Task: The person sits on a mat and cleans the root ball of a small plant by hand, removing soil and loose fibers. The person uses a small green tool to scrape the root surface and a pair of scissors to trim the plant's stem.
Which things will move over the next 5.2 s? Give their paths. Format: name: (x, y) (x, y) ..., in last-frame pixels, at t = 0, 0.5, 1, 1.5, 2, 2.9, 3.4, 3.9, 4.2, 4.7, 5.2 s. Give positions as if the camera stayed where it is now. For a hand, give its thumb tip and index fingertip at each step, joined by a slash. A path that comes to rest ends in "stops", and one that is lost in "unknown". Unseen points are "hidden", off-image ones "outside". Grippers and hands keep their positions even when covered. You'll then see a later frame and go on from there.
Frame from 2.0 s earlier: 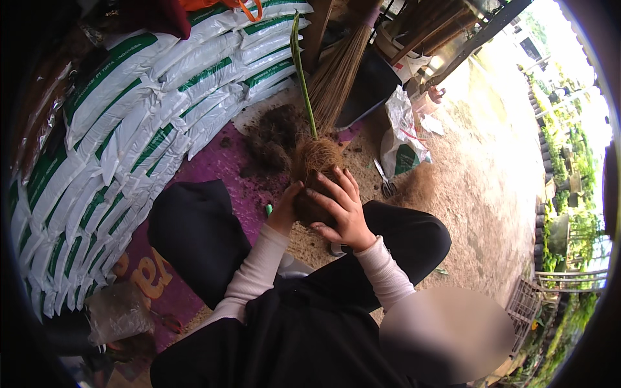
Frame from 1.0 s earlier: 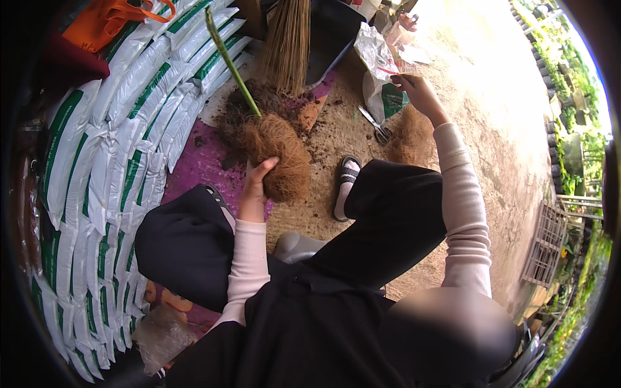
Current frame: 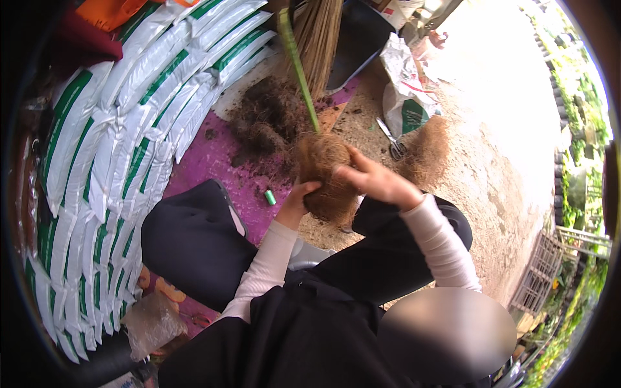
plant with coir-wrapped root ball: (326, 175) (330, 161) (336, 165) (313, 187) (305, 192) (301, 208) stops
left hand: (316, 187)/(323, 157) (316, 173)/(305, 136) (310, 168)/(314, 162) (300, 193)/(296, 191) (302, 195)/(295, 188) (350, 238)/(352, 232) (335, 278)/(335, 275) (331, 284)/(330, 283) (331, 283)/(331, 278) (315, 236)/(320, 226) (212, 145)/(210, 148)
right hand: (332, 174)/(346, 143) (322, 188)/(347, 141) (323, 180)/(343, 159) (302, 202)/(322, 180) (300, 203)/(320, 181) (309, 135)/(320, 110) (304, 122)/(294, 118) (342, 124)/(334, 117) (352, 122)/(347, 117) (342, 120)/(333, 109) (259, 265)/(252, 258)

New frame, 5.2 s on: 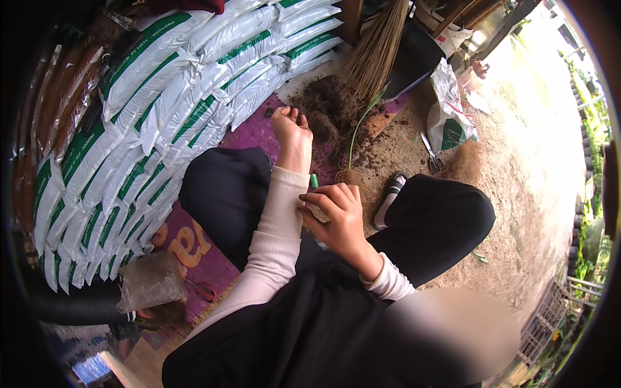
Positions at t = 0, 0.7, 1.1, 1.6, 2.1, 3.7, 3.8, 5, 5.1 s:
left hand: (285, 107)/(282, 109) (316, 103)/(306, 98) (339, 121)/(328, 105) (337, 140)/(326, 129) (342, 122)/(336, 110) (373, 149)/(370, 133) (370, 156)/(368, 141) (370, 193)/(373, 175) (364, 186)/(366, 169)
right hand: (309, 210)/(308, 197) (316, 197)/(321, 177) (288, 236)/(292, 222) (285, 260)/(284, 252) (304, 221)/(310, 213) (315, 226)/(329, 224) (312, 227)/(328, 225) (397, 156)/(396, 147) (398, 157)/(395, 150)

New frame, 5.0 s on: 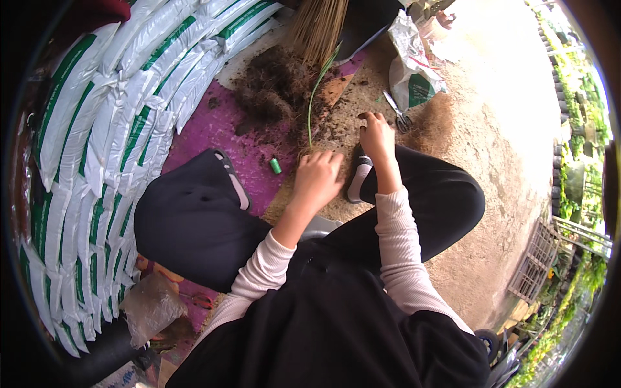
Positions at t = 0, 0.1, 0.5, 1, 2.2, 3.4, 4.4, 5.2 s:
length of thin green thread: hidden hidden hidden (379, 101) (379, 101) (379, 101) (382, 106) (307, 107)
left hand: (339, 177)/(339, 157) (330, 169)/(330, 150) (310, 145)/(309, 127) (319, 152)/(309, 136) (319, 163)/(312, 148) (310, 148)/(309, 138) (326, 167)/(321, 156) (302, 140)/(288, 122)
right hand: (363, 128)/(360, 117) (363, 126)/(358, 119) (369, 129)/(377, 118) (380, 122)/(387, 120) (377, 125)/(385, 123) (363, 130)/(367, 138) (379, 110)/(385, 109) (316, 120)/(308, 105)

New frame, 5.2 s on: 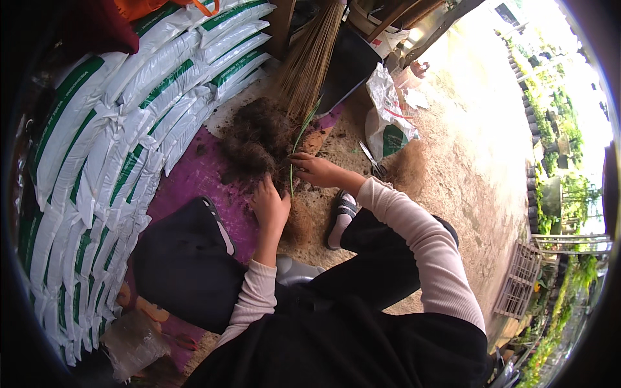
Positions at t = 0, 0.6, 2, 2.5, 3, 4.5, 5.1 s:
length of thin green thread: (289, 162) (278, 159) hidden hidden hidden (270, 120) (277, 113)
left hand: (285, 192)/(271, 176) (293, 107)/(303, 114) unknown
right hand: (297, 174)/(290, 159) (396, 65)/(347, 59) (309, 108)/(313, 104) (297, 104)/(298, 102) (296, 108)/(297, 105) (286, 121)/(283, 113) (295, 115)/(291, 106)

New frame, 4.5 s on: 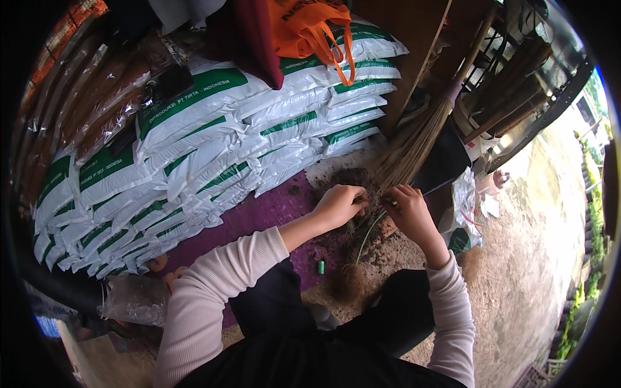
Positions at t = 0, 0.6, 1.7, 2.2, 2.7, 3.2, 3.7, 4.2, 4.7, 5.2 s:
length of thin green thread: (375, 201) (382, 199) (402, 192) (402, 196) (402, 196) (401, 197) (379, 226) (389, 208) (406, 211) (438, 225)
left hand: (364, 204)/(363, 201) (378, 201)/(376, 196) (341, 189)/(336, 184) (335, 189)/(331, 182) (335, 184)/(331, 179) (335, 181)/(331, 176) (365, 200)/(366, 195) (379, 206)/(379, 202) (371, 207)/(371, 204) (363, 256)/(357, 245)
right hand: (386, 207)/(386, 200) (395, 204)/(394, 197) (465, 203)/(464, 202) (468, 213)/(465, 212) (470, 215)/(468, 215) (465, 220)/(464, 216) (414, 209)/(417, 182) (393, 217)/(394, 207) (441, 211)/(440, 203) (497, 211)/(496, 207)

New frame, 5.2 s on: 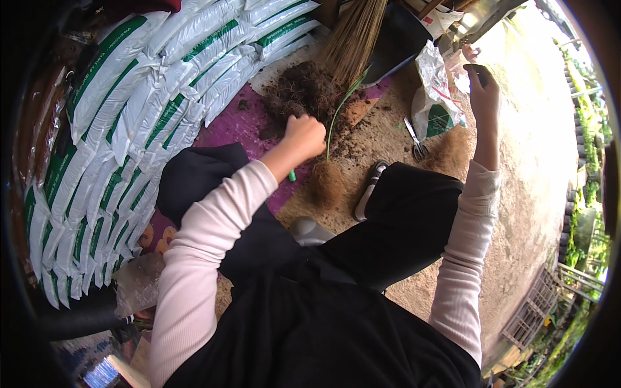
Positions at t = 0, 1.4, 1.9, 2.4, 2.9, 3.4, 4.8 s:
length of thin green thread: (398, 89) (411, 63) (420, 66) (416, 64) (408, 64) (407, 66) hidden
left hand: (323, 146)/(313, 136) (335, 183)/(308, 176) (347, 185)/(325, 160) (339, 189)/(314, 162) (338, 190)/(307, 169) (337, 191)/(307, 174) (345, 186)/(315, 175)
right hand: (468, 67)/(466, 64) (432, 71)/(431, 66) (428, 72)/(428, 67) (422, 73)/(422, 67) (417, 72)/(418, 66) (414, 73)/(415, 67) (396, 66)/(396, 59)

